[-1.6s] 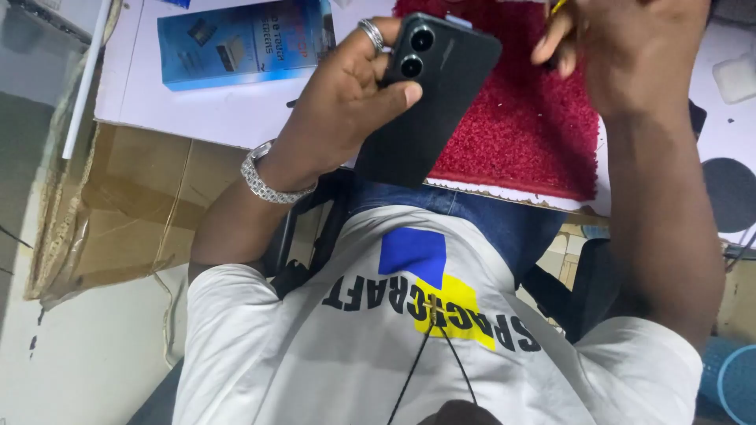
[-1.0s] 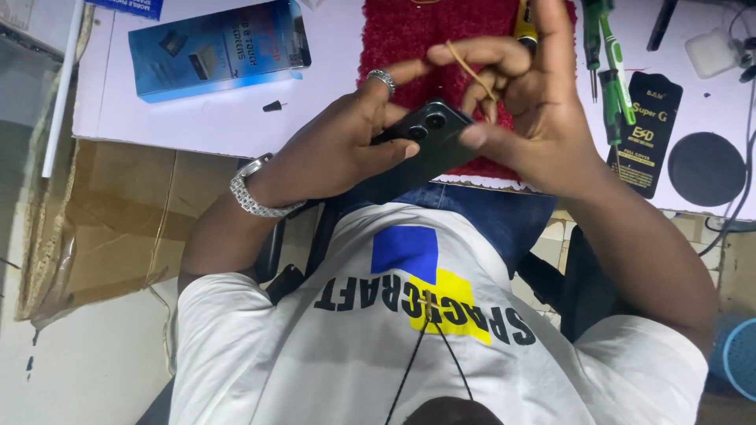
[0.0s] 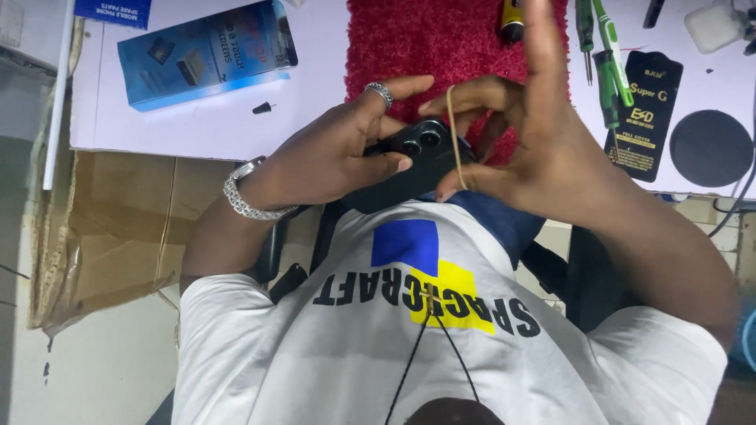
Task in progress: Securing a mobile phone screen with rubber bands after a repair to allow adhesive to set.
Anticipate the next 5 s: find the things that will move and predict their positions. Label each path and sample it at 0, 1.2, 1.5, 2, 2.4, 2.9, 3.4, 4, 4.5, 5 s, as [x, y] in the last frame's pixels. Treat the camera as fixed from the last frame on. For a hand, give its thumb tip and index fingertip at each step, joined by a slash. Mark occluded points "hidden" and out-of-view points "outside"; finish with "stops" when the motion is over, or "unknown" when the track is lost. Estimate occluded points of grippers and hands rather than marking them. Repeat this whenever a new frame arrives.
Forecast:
black smartphone: [408, 165] [427, 122] [412, 113] [390, 77] [411, 195] [389, 152] [396, 207] [378, 71] [443, 191] [437, 193]
tan rubber band: [455, 137] [459, 101] [463, 96] [433, 104] [510, 184] [461, 165] [484, 183] [437, 101] [492, 180] [473, 193]
left hand: [413, 164]/[430, 81] [442, 155]/[432, 80] [446, 120]/[457, 95] [413, 92]/[411, 31] [484, 221]/[483, 238] [439, 141]/[454, 155] [431, 216]/[428, 165] [405, 104]/[382, 2] [446, 228]/[497, 162] [445, 234]/[477, 169]
right hand: [436, 192]/[528, 1] [439, 119]/[485, 22] [447, 105]/[490, 17] [450, 168]/[475, 83] [491, 108]/[497, 118] [469, 165]/[489, 135] [540, 134]/[559, 81] [484, 214]/[488, 91] [478, 150]/[474, 134] [487, 122]/[532, 106]

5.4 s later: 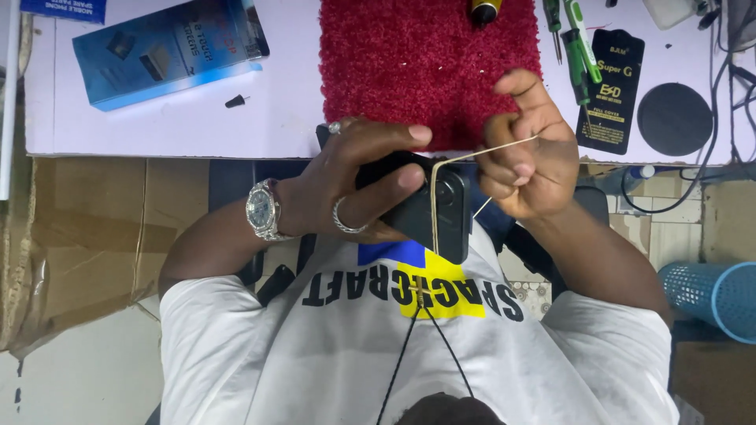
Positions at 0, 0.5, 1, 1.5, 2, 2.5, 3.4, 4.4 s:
black smartphone: [408, 195] [383, 118] [411, 126] [430, 187] [386, 130] [416, 121] [425, 111] [420, 119]
tan rubber band: [442, 189] [402, 118] [435, 120] [458, 181] [392, 78] [406, 58] [417, 51] [404, 100]
left hand: [435, 235]/[416, 169] [414, 176]/[359, 57] [420, 181]/[421, 90] [420, 238]/[454, 148] [376, 133]/[436, 93] [382, 116]/[420, 92] [368, 64]/[373, 31] [395, 112]/[398, 73]
right hand: [518, 136]/[504, 92] [455, 213]/[485, 58] [484, 248]/[438, 138] [456, 183]/[551, 113] [503, 115]/[488, 92] [475, 124]/[385, 138] [471, 114]/[393, 136] [440, 173]/[433, 102]

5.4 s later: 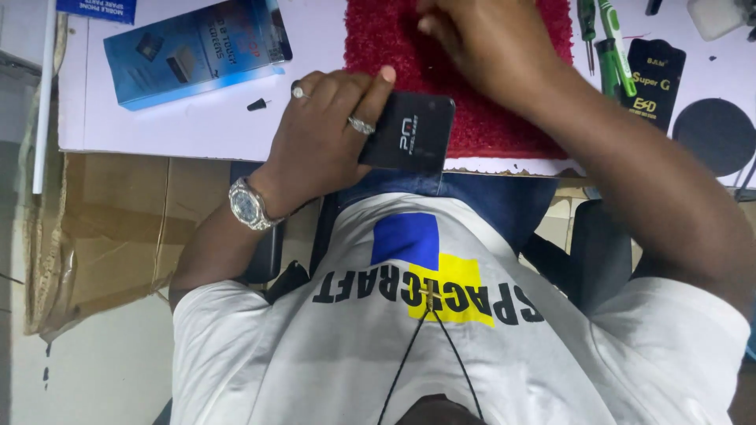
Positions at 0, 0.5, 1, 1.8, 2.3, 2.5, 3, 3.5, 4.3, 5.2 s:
black smartphone: [384, 128] [368, 103] [361, 107] [382, 119] [383, 121] [383, 122] [380, 121] [379, 126] [366, 128] [367, 123]
left hand: [388, 143]/[389, 74] [389, 142]/[361, 61] [388, 130]/[356, 61] [403, 123]/[360, 77] [399, 127]/[361, 81] [400, 128]/[362, 82] [410, 132]/[403, 105] [416, 134]/[406, 110] [394, 116]/[401, 120] [416, 147]/[393, 111]
right hand: [416, 42]/[418, 40] outside unknown

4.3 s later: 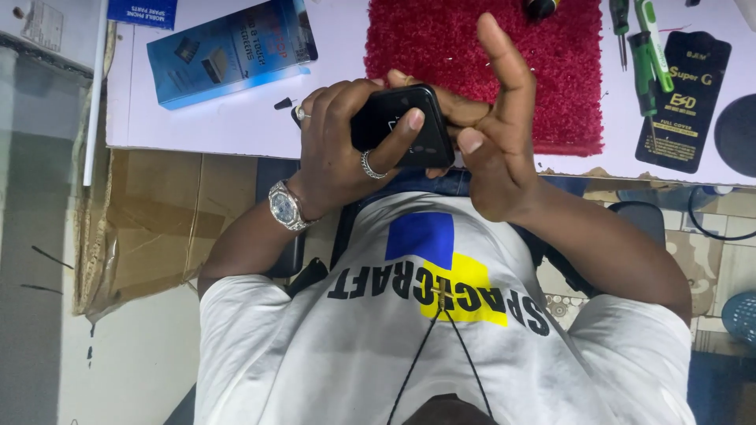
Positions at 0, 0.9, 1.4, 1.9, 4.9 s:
black smartphone: [380, 126] [383, 122] [435, 123] [430, 132] [412, 130]
tan rubber band: [295, 117] [303, 108] hidden hidden [354, 100]
left hand: [410, 115]/[415, 118] [432, 146]/[407, 109] [412, 91]/[400, 107] [410, 108]/[413, 112] [469, 187]/[463, 93]
right hand: [466, 140]/[489, 28] [414, 170]/[449, 47] [458, 169]/[494, 140] [454, 167]/[485, 141] unknown

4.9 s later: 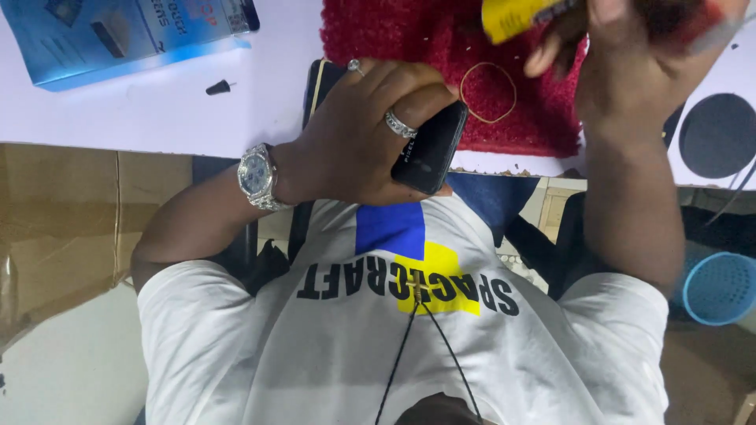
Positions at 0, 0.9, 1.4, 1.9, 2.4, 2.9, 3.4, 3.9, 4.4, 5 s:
yellow glue tube: hidden [585, 70] [569, 38] [580, 96] [564, 96] [561, 97] [563, 94] [560, 104] stops
left hand: [452, 193]/[454, 90] [452, 201]/[448, 104] [449, 200]/[446, 104] [448, 196]/[444, 107] [448, 195]/[444, 105] stops

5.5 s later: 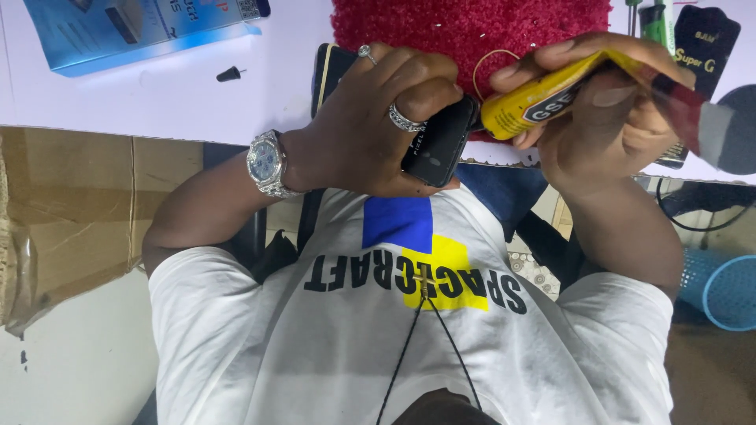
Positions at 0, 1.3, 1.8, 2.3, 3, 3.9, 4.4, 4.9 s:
tan rubber band: [324, 77] [338, 60] [325, 72] stops
yellow glue tube: [576, 86] [485, 4] [499, 27] [581, 24] [562, 122] [559, 118] [560, 106] [596, 12]
left hand: [458, 188]/[458, 94] [454, 184]/[448, 84] [457, 178]/[445, 79] [457, 178]/[447, 78] stops
right hand: [621, 94]/[559, 59] [543, 54]/[554, 19] [531, 0]/outside [739, 13]/outside [613, 124]/[543, 98] [622, 142]/[538, 95] [580, 78]/[544, 86] outside

